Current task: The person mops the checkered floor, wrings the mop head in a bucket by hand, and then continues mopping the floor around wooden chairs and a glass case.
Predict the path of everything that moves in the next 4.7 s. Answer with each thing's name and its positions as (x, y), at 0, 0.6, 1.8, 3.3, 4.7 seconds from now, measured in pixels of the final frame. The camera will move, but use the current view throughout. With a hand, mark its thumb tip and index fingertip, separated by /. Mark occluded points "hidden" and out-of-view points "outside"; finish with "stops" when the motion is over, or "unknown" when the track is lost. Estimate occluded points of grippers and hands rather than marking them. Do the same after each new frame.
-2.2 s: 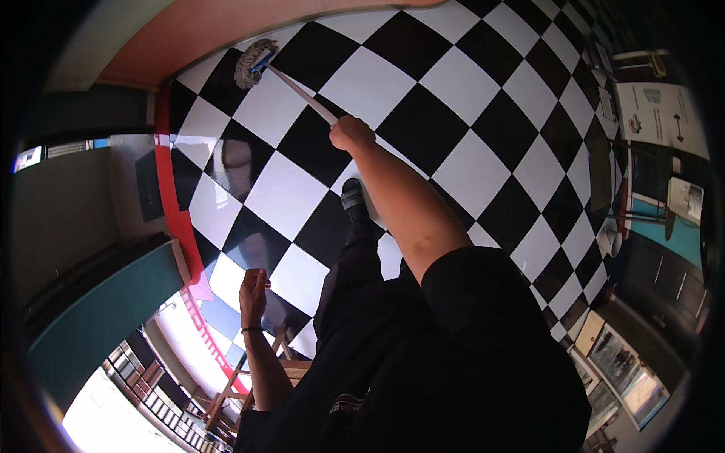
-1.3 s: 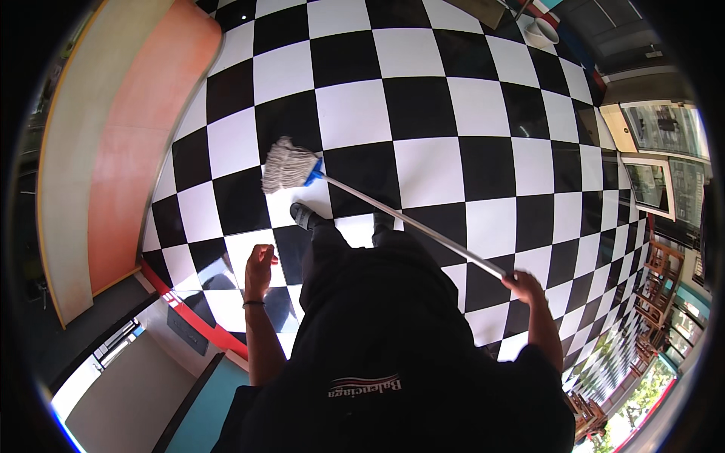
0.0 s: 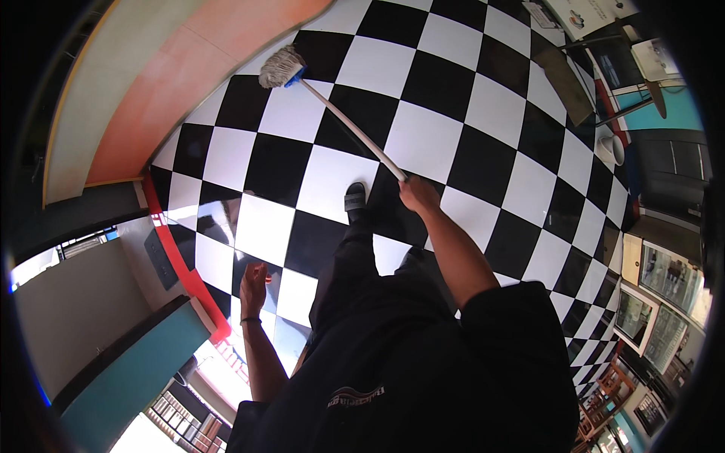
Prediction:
string mop with metal handle and blue clamp: (296, 77) (425, 198) (386, 27) (496, 180) (529, 95)
left hand: (265, 264)/(264, 268) (341, 278)/(334, 279) (400, 178)/(384, 161) (520, 408)/(508, 405) (603, 259)/(596, 245)
right hand: (402, 183)/(412, 187) (468, 394)/(468, 400) (368, 137)/(366, 151) (477, 290)/(475, 286) (484, 181)/(484, 172)

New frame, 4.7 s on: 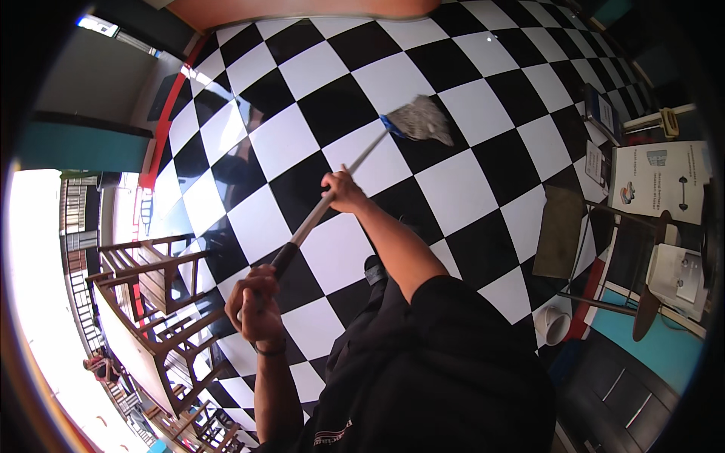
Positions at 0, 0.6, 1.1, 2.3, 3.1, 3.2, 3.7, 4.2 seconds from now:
string mop with metal handle and blue clamp: (391, 127) (376, 200) (557, 237) (310, 253) (552, 320) (554, 328) (435, 324) (290, 326)
left hand: (247, 292)/(271, 283) (209, 402)/(223, 395) (429, 312)/(435, 307) (228, 436)/(243, 419) (440, 392)/(447, 389) (469, 399)/(476, 395) (321, 447)/(329, 438) outside
right hand: (324, 194)/(327, 185) (288, 290)/(290, 278) (457, 242)/(467, 244) (266, 307)/(275, 297) (468, 297)/(478, 299) (483, 300)/(493, 305) (372, 309)/(383, 310) (257, 355)/(260, 345)

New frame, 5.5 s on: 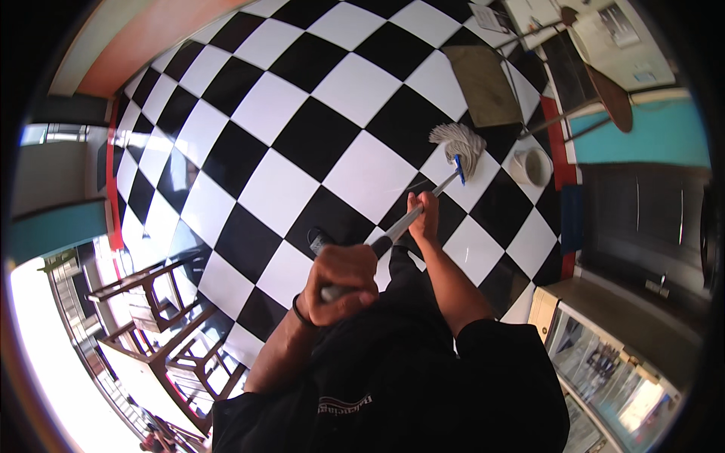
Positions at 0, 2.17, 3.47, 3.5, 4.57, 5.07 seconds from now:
string mop with metal handle and blue clamp: (459, 171) (621, 191) (613, 177) (612, 178) (625, 197) (623, 185)
right hand: (407, 195)/(417, 203) (583, 152)/(585, 167) (602, 217)/(600, 209) (601, 218)/(600, 211) (611, 239)/(612, 234) (616, 232)/(617, 228)

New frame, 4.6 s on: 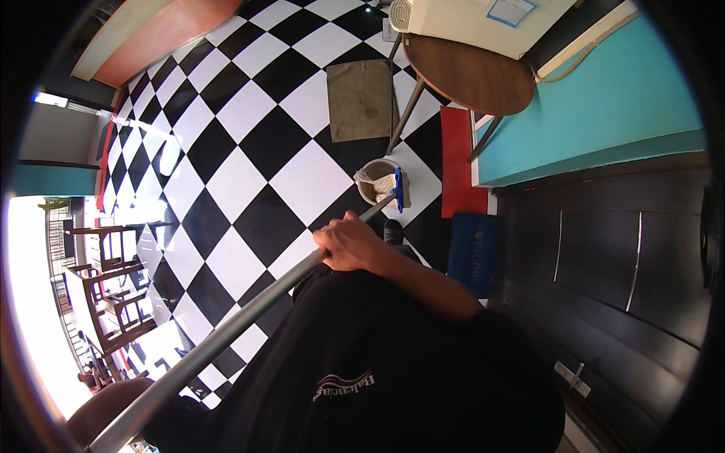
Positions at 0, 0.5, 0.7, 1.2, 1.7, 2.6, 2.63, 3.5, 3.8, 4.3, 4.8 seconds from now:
string mop with metal handle and blue clamp: (397, 193) (411, 176) (396, 175) (401, 150) (368, 140) (380, 148) (381, 151) (379, 166) (380, 185) (375, 184) (388, 193)
right hand: (324, 254)/(328, 248) (348, 246)/(350, 241) (344, 240)/(345, 235) (352, 209)/(355, 200) (347, 190)/(354, 178) (336, 244)/(335, 230) (336, 245)/(334, 230) (374, 208)/(380, 207) (419, 200)/(424, 207) (404, 186)/(396, 212) (394, 177)/(376, 188)

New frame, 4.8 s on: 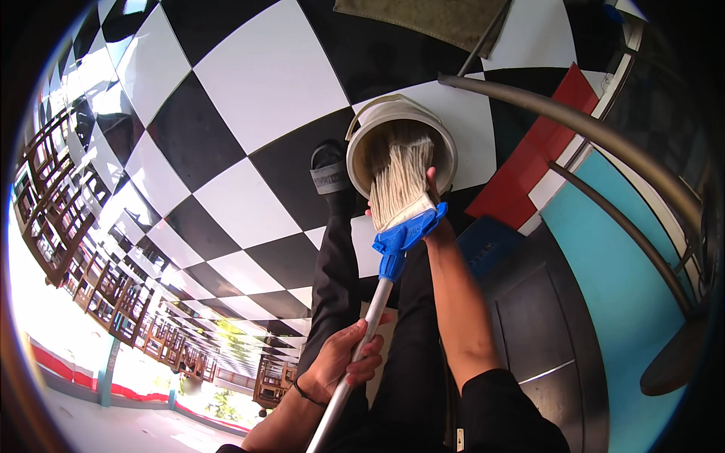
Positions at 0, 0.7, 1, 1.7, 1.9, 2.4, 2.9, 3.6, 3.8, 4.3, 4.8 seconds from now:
string mop with metal handle and blue clamp: (402, 240) (419, 250) (431, 261) (425, 283) (421, 301) (431, 289) (424, 284) (422, 315) (429, 307) (403, 292) (413, 288)
left hand: (360, 320)/(390, 318) (373, 341)/(401, 336) (383, 351)/(411, 348) (364, 160)/(406, 152) (373, 160)/(407, 149) (413, 170)/(407, 155) (425, 152)/(410, 144) (351, 143)/(395, 130) (401, 138)/(413, 132) (419, 162)/(404, 157) (408, 161)/(385, 149)
right hand: (435, 169)/(387, 171) (448, 167)/(400, 181) (433, 210)/(415, 218) (430, 226)/(399, 228) (430, 241)/(384, 236) (428, 215)/(402, 227) (413, 229)/(397, 232) (423, 254)/(387, 258) (426, 247)/(396, 256) (393, 236)/(388, 235) (405, 238)/(403, 244)

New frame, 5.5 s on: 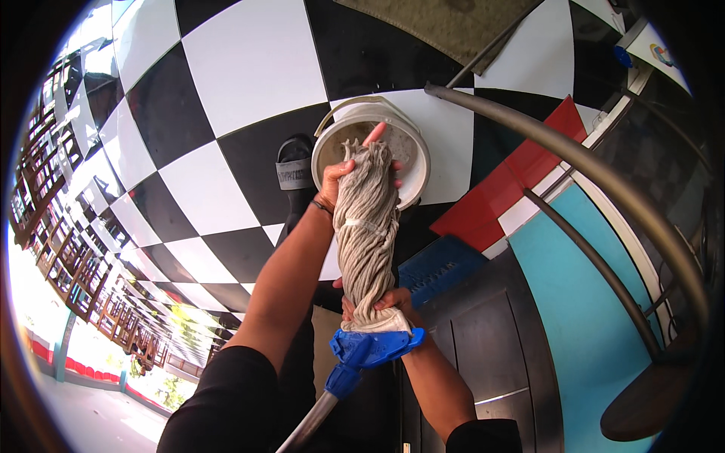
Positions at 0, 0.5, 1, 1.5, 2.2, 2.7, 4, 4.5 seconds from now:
string mop with metal handle and blue clamp: (367, 349) (365, 325) (367, 311) (355, 338) (355, 404) (350, 424) hidden hidden
left hand: (351, 161)/(390, 138) (390, 175)/(382, 167) (398, 182)/(387, 177) (401, 184)/(386, 177) (413, 246)/(386, 221) (229, 414)/(220, 375) unknown
right hand: (386, 305)/(338, 287) (360, 268)/(357, 268) (359, 254)/(358, 267) (357, 298)/(351, 292) (381, 380)/(374, 379) (379, 423)/(357, 409) unknown

